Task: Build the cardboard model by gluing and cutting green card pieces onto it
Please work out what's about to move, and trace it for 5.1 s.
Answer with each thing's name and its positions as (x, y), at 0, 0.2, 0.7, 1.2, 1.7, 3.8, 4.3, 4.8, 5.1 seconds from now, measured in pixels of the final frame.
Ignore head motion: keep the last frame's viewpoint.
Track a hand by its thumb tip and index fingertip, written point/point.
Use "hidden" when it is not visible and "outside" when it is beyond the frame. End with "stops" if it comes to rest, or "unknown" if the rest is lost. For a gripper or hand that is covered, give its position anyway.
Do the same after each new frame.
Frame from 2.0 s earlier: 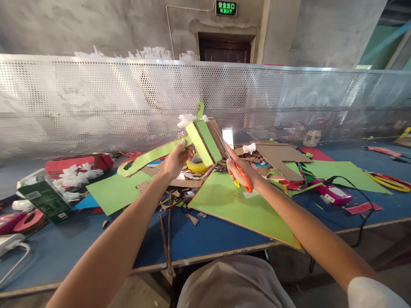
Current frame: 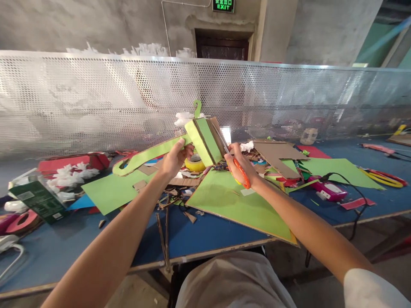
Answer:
green cardboard model with hooked arm: (204, 141) (205, 142) (207, 143) (208, 147) (196, 146) (213, 153) (238, 135) (243, 132) (243, 135)
orange and yellow scissors: (234, 163) (233, 163) (235, 160) (232, 160) (237, 168) (237, 186) stops
left hand: (183, 136)/(190, 148) (185, 137)/(192, 149) (189, 139)/(195, 150) (188, 139)/(194, 151) (177, 138)/(183, 150) (193, 146)/(190, 155) (193, 181)/(193, 177) (164, 158)/(171, 152) (190, 171)/(189, 168)
right hand: (224, 153)/(226, 153) (224, 154)/(227, 154) (224, 153)/(227, 152) (230, 146)/(226, 153) (223, 167)/(231, 166) (223, 160)/(223, 159) (239, 145)/(242, 145) (243, 144)/(248, 145) (243, 144)/(249, 146)

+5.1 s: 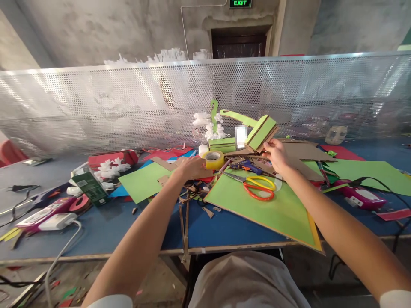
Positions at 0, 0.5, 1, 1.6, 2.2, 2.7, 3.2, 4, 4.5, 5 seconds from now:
green cardboard model with hooked arm: (260, 133) (256, 136) (252, 139) (253, 139) (261, 135) (257, 138) (254, 138) (250, 138) (244, 145) (242, 141)
L-shaped green card sheet: (145, 181) (145, 181) (141, 183) (154, 151) (203, 182) (198, 183) (204, 177) (226, 189) (226, 192) hidden
right hand: (261, 143)/(266, 145) (258, 144)/(263, 146) (255, 147)/(258, 147) (256, 146)/(260, 146) (265, 142)/(268, 142) (264, 144)/(266, 145) (265, 146)/(266, 146) (260, 141)/(265, 140) (254, 142)/(258, 143) (249, 146)/(251, 148)

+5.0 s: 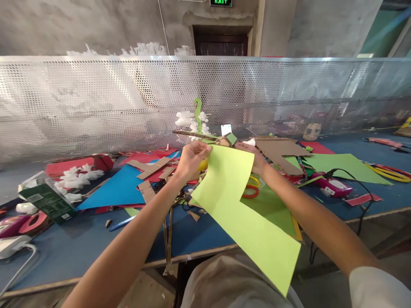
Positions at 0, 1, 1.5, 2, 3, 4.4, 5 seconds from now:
green cardboard model with hooked arm: (226, 140) (225, 141) (223, 142) (220, 144) (204, 137) (154, 117) (156, 118)
L-shaped green card sheet: (231, 193) (235, 192) (234, 192) (234, 191) (225, 175) (183, 143) (185, 146)
left hand: (214, 147)/(207, 151) (218, 151)/(210, 151) (219, 153)/(213, 150) (219, 151)/(214, 151) (202, 142)/(196, 143) (154, 126)/(148, 129) (155, 127)/(150, 129)
right hand: (233, 145)/(236, 147) (230, 149)/(232, 150) (231, 150)/(233, 152) (229, 150)/(231, 153) (233, 161)/(231, 157) (235, 167)/(234, 163) (239, 168)/(243, 164)

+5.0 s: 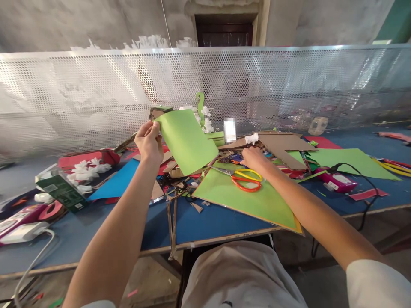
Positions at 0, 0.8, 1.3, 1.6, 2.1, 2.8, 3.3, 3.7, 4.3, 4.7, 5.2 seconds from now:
green cardboard model with hooked arm: (159, 113) (155, 108) (165, 113) (170, 115) (180, 113) (197, 123) (205, 131) (202, 129) (203, 133) stops
L-shaped green card sheet: (187, 140) (185, 137) (189, 145) (188, 145) (197, 147) (220, 157) (226, 163) (225, 163) (223, 165) stops
pink pen: hidden hidden hidden hidden (230, 118) (236, 112) (235, 119) (237, 117) (227, 131) (224, 142) (225, 142)
left hand: (157, 122)/(153, 124) (154, 120)/(149, 122) (163, 122)/(159, 123) (168, 124)/(163, 124) (178, 124)/(173, 123) (196, 130)/(192, 131) (205, 137)/(200, 138) (202, 135)/(197, 136) (202, 138)/(197, 139) (205, 139)/(200, 140) (205, 139)/(200, 140)
right hand: (241, 163)/(245, 159) (245, 162)/(246, 156) (221, 159)/(215, 163) (215, 160)/(211, 165) (224, 123)/(219, 119) (224, 128)/(229, 118) (231, 138)/(234, 131) (230, 136)/(235, 128) (219, 133)/(221, 132) (220, 144)/(216, 141) (220, 145)/(216, 141)

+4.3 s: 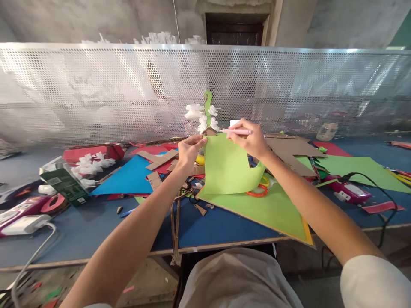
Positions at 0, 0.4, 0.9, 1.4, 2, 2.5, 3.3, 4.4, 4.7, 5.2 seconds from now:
L-shaped green card sheet: (229, 167) (229, 169) (229, 169) (229, 169) (229, 170) (228, 170) (229, 170) (229, 170) (230, 173) (237, 170)
pink pen: (236, 132) (232, 143) (233, 143) (232, 143) (232, 144) (233, 144) (232, 142) (239, 139) (240, 139) (247, 135)
left hand: (209, 138)/(204, 139) (212, 139)/(206, 139) (213, 139)/(207, 139) (212, 139)/(206, 139) (212, 139)/(206, 139) (212, 139)/(206, 140) (212, 140)/(206, 140) (213, 140)/(207, 140) (216, 142)/(211, 143) (218, 142)/(212, 145)
right hand: (229, 133)/(230, 132) (228, 145)/(224, 141) (228, 146)/(224, 141) (228, 146)/(223, 142) (228, 145)/(224, 142) (228, 146)/(224, 143) (228, 145)/(224, 141) (232, 140)/(226, 137) (230, 145)/(230, 141) (238, 141)/(238, 138)

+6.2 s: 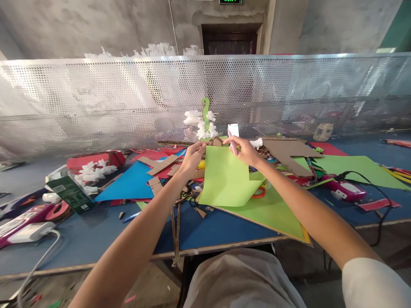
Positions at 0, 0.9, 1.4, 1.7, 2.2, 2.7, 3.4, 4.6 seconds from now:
L-shaped green card sheet: (228, 177) (232, 172) (232, 171) (232, 171) stops
pink pen: (233, 145) (239, 141) (239, 140) (239, 140) (241, 137) (242, 135) (242, 133) (226, 155)
right hand: (229, 148)/(224, 146) (234, 144)/(229, 144) (234, 144)/(230, 142) (235, 143)/(230, 142) (235, 141)/(232, 140) (234, 141)/(233, 139) (234, 138)/(231, 134) (219, 159)/(215, 158)

